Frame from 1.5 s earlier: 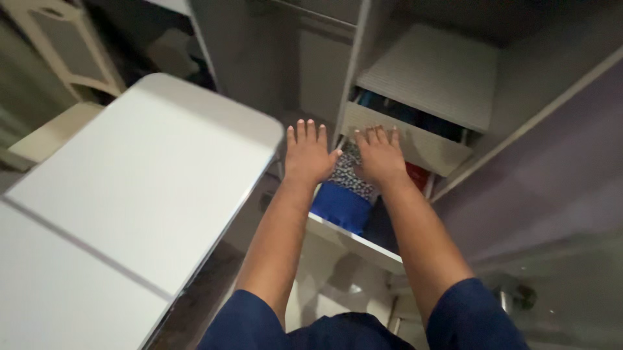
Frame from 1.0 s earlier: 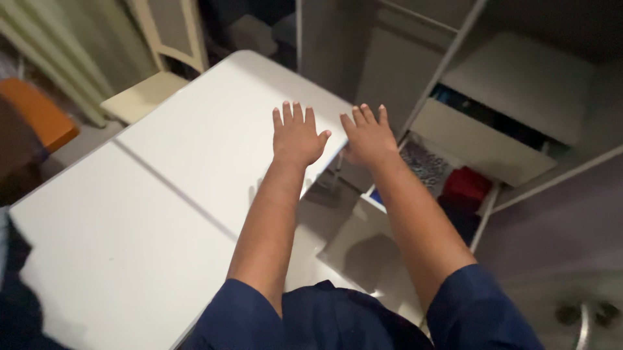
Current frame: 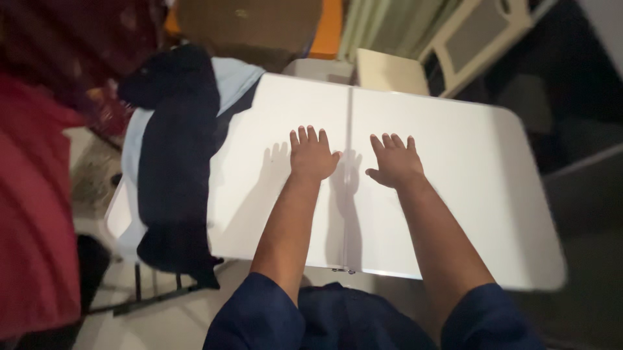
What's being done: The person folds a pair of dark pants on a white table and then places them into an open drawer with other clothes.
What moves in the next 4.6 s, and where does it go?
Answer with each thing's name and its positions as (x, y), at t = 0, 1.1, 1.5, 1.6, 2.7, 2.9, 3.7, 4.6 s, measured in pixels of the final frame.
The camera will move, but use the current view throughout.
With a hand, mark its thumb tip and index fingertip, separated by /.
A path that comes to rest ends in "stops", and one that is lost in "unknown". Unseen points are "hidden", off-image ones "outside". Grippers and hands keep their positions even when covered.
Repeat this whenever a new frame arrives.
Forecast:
dark pants with silver buttons: (175, 156) (158, 125) (143, 94) (152, 95) (155, 97) (145, 87) (157, 103) (334, 168)
left hand: (338, 154)/(320, 129) (204, 158)/(197, 168) (289, 135)/(281, 141) (295, 143)/(287, 149) (182, 98)/(155, 107) (172, 92)/(149, 106) (169, 110)/(140, 109) (328, 179)/(307, 179)
right hand: (370, 174)/(375, 136) (305, 160)/(309, 133) (302, 113)/(284, 137) (291, 125)/(287, 132) (220, 113)/(237, 97) (212, 103)/(234, 81) (231, 101)/(221, 95) (411, 170)/(420, 176)

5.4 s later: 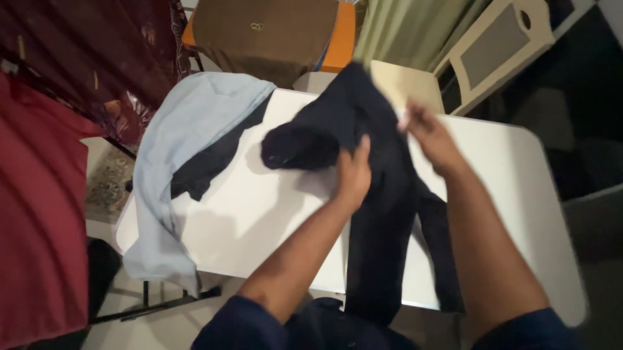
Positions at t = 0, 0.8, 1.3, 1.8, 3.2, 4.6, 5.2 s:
dark pants with silver buttons: (382, 170) (339, 191) (343, 184) (328, 213) (331, 176) (325, 206) (261, 198)
left hand: (366, 140)/(358, 134) (294, 176)/(289, 183) (253, 175)/(246, 180) (256, 184)/(241, 195) (247, 199)/(245, 191) (258, 177)/(248, 178) (178, 166)/(137, 150)
right hand: (402, 121)/(407, 103) (377, 262)/(397, 254) (492, 195)/(494, 191) (413, 205)/(424, 185) (402, 206)/(403, 203) (363, 196)/(355, 178) (358, 185)/(351, 165)

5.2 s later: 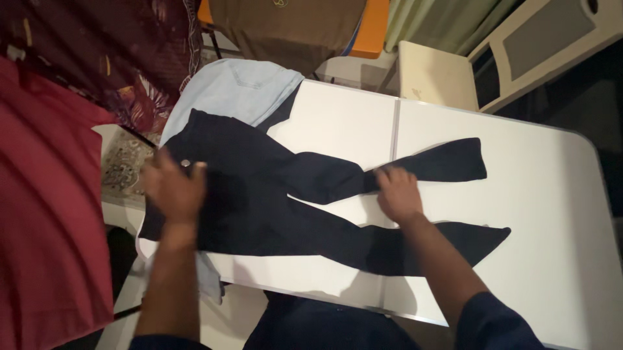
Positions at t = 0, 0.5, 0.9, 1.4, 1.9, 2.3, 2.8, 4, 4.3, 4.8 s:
dark pants with silver buttons: (282, 202) (302, 198) (300, 201) (303, 201) (315, 209) (318, 204) (320, 189) (320, 201) stops
left hand: (202, 165)/(162, 148) (281, 195)/(270, 164) (276, 183)/(266, 180) (281, 188)/(278, 173) (272, 183)/(266, 177) (320, 181)/(309, 167) (313, 188)/(315, 183) (320, 200)/(317, 194) (322, 205)/(318, 195) (328, 176)/(326, 164)
right hand: (384, 194)/(379, 172) (402, 210)/(398, 190) (430, 187)/(433, 181) (459, 189)/(456, 188) (469, 244)/(482, 233) (483, 225)/(497, 225) (549, 208)/(545, 203) (501, 246)/(512, 252) (512, 215)/(513, 219) (515, 222)/(515, 225)

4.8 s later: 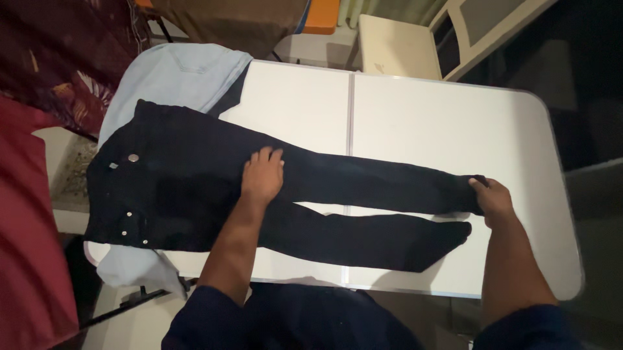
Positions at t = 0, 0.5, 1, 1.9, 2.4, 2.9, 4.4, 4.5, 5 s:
dark pants with silver buttons: (280, 192) (272, 201) (263, 202) (259, 205) (258, 201) (258, 193) (247, 199) stops
left hand: (282, 162)/(280, 150) (279, 158)/(269, 156) (278, 166)/(271, 160) (268, 170)/(268, 172) (280, 132)/(281, 126) (310, 194)/(306, 193) (286, 188)/(264, 150) (285, 194)/(260, 151) (279, 193)/(249, 153)
right hand: (473, 181)/(474, 183) (502, 177)/(499, 174) (498, 176)/(496, 180) (500, 183)/(493, 178) (497, 182)/(503, 173) (413, 204)/(413, 177) (353, 184)/(369, 164) (361, 181)/(378, 163) (324, 200)/(335, 173)

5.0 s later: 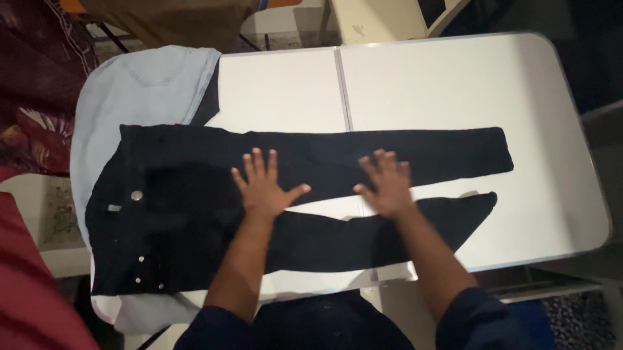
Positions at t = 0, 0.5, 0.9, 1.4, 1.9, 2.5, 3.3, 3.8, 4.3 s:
dark pants with silver buttons: (277, 199) (273, 193) (282, 208) (290, 192) (297, 206) (301, 193) (299, 188) stops
left hand: (310, 188)/(271, 150) (308, 229)/(301, 212) (315, 229)/(311, 225) (318, 222)/(315, 213) (333, 227)/(322, 220) (347, 243)/(336, 221) (315, 227)/(278, 203) (317, 226)/(274, 198) (328, 219)/(292, 188)
right hand: (357, 188)/(364, 158) (460, 192)/(487, 181) (484, 191)/(491, 192) (507, 216)/(509, 205) (540, 234)/(540, 196) (517, 210)/(515, 191) (392, 220)/(397, 193) (450, 200)/(462, 176) (393, 244)/(394, 210)

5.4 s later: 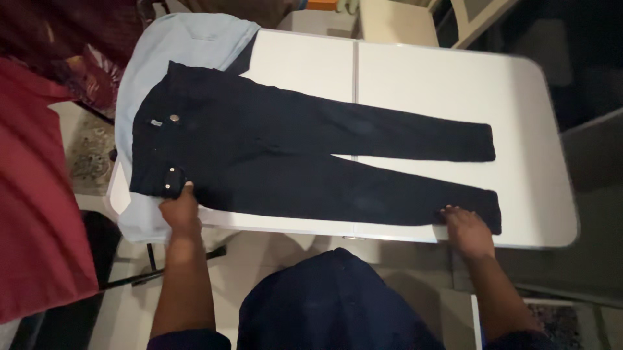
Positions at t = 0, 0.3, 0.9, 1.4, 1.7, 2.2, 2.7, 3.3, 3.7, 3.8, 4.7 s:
dark pants with silver buttons: (292, 156) (289, 158) (290, 127) (279, 123) (271, 126) (266, 120) (279, 128) (286, 129) (325, 150) (322, 154) (314, 150)
left hand: (189, 183)/(186, 189) (168, 183)/(169, 171) (135, 72)/(148, 83) (179, 55)/(151, 59) (291, 164)/(289, 131) (256, 150)/(266, 135) (257, 156)/(263, 144) (239, 125)/(209, 99) (264, 155)/(231, 128) (274, 156)/(243, 129) (272, 139)/(236, 108)
right hand: (451, 222)/(447, 207) (472, 215)/(469, 208) (491, 152)/(490, 151) (456, 113)/(465, 98) (455, 129)/(474, 142) (455, 141)/(469, 150) (478, 156)/(470, 153) (461, 159)/(469, 168) (513, 172)/(533, 176) (517, 165)/(542, 166) (401, 153)/(418, 133)

